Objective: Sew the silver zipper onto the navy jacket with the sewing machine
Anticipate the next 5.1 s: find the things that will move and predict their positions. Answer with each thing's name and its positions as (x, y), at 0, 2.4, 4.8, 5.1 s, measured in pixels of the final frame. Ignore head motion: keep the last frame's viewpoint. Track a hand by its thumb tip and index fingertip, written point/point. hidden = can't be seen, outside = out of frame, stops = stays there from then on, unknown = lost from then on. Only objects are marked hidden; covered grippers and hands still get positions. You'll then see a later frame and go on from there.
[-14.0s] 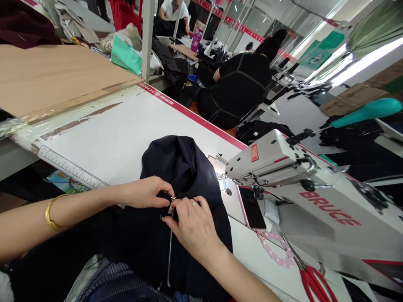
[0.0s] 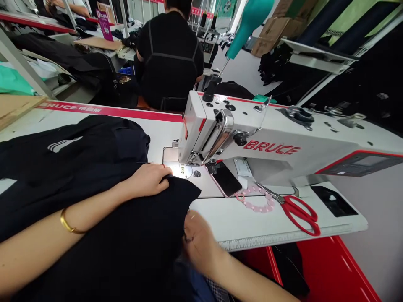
unfinished navy jacket body: (104, 193) (126, 194) hidden hidden
left hand: (167, 180)/(170, 178) (141, 178)/(136, 160) unknown

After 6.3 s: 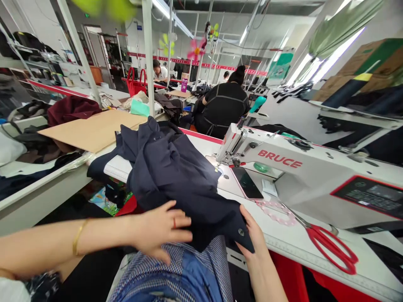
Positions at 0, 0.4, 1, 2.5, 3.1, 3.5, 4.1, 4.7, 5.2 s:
navy fabric panel with eyelet: (205, 214) (265, 243) (199, 254) (175, 161) (191, 175) (191, 175) (193, 174) (191, 178) (194, 181)
left hand: (174, 241)/(192, 226) (199, 251)/(201, 248) (180, 206)/(185, 206) unknown

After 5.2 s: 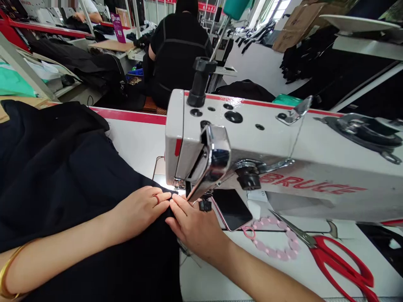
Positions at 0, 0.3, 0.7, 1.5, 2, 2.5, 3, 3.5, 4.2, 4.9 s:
navy fabric panel with eyelet: (113, 260) (114, 256) (116, 258) (116, 258) (115, 253) (115, 251) (93, 262) (55, 265) (91, 279) (101, 257)
left hand: (163, 206)/(169, 206) (165, 202)/(173, 202) (166, 198)/(171, 200) (166, 201)/(172, 201) (165, 193)/(167, 198) (170, 191)/(165, 197) (70, 257)/(81, 224) (125, 247)/(139, 217) (166, 205)/(153, 211) (151, 220)/(155, 219)
right hand: (169, 218)/(169, 204) (174, 213)/(175, 196) (185, 201)/(184, 205) (175, 213)/(173, 201) (176, 208)/(177, 200) (176, 209)/(181, 207) (171, 232)/(165, 225) (150, 266)/(148, 236) (172, 220)/(166, 215) (168, 235)/(166, 233)

